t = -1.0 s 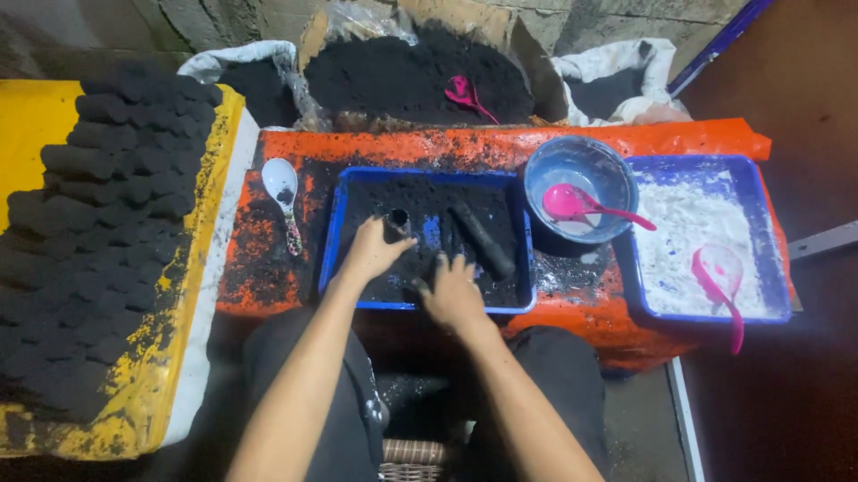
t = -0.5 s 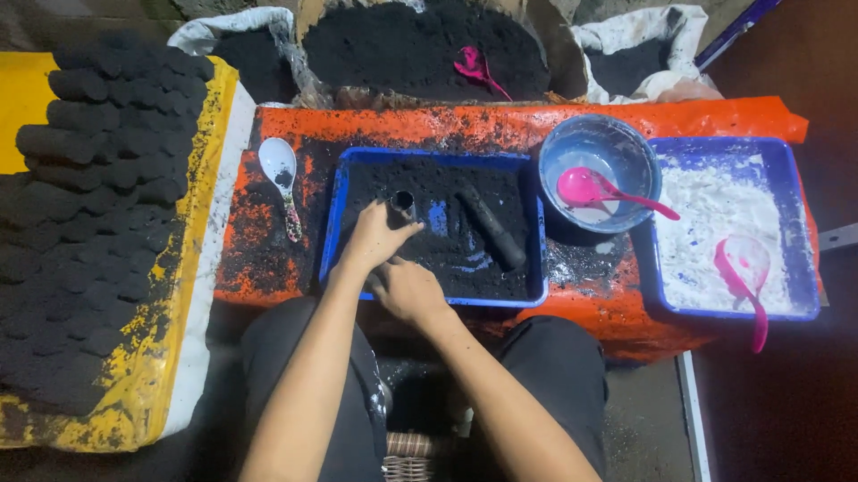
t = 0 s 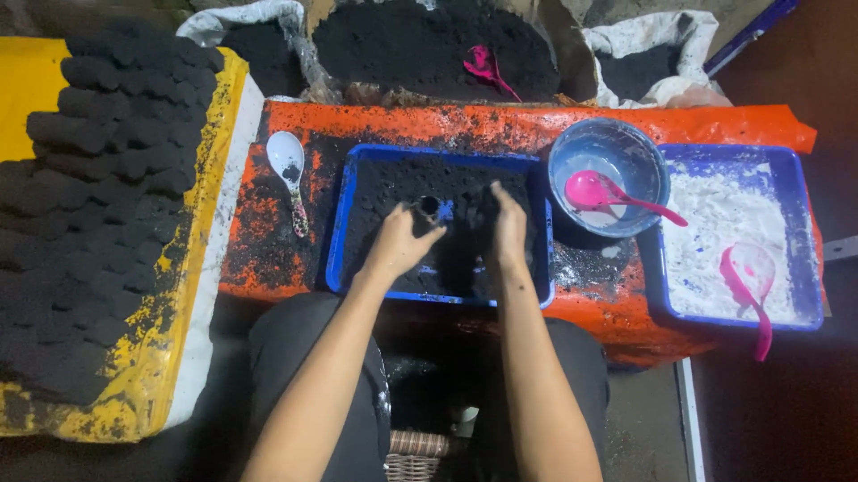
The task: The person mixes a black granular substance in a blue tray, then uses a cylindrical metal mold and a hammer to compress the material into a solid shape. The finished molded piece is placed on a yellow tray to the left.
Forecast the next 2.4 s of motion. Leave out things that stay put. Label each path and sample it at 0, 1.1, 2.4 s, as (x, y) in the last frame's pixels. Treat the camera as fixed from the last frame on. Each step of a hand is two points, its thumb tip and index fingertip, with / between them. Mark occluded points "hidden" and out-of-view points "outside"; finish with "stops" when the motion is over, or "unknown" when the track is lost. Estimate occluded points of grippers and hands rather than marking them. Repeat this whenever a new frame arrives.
left hand: (440, 233)/(432, 226) (436, 242)/(432, 228) (418, 239)/(424, 227)
right hand: (494, 182)/(487, 186) (455, 195)/(456, 184) (434, 234)/(433, 214)

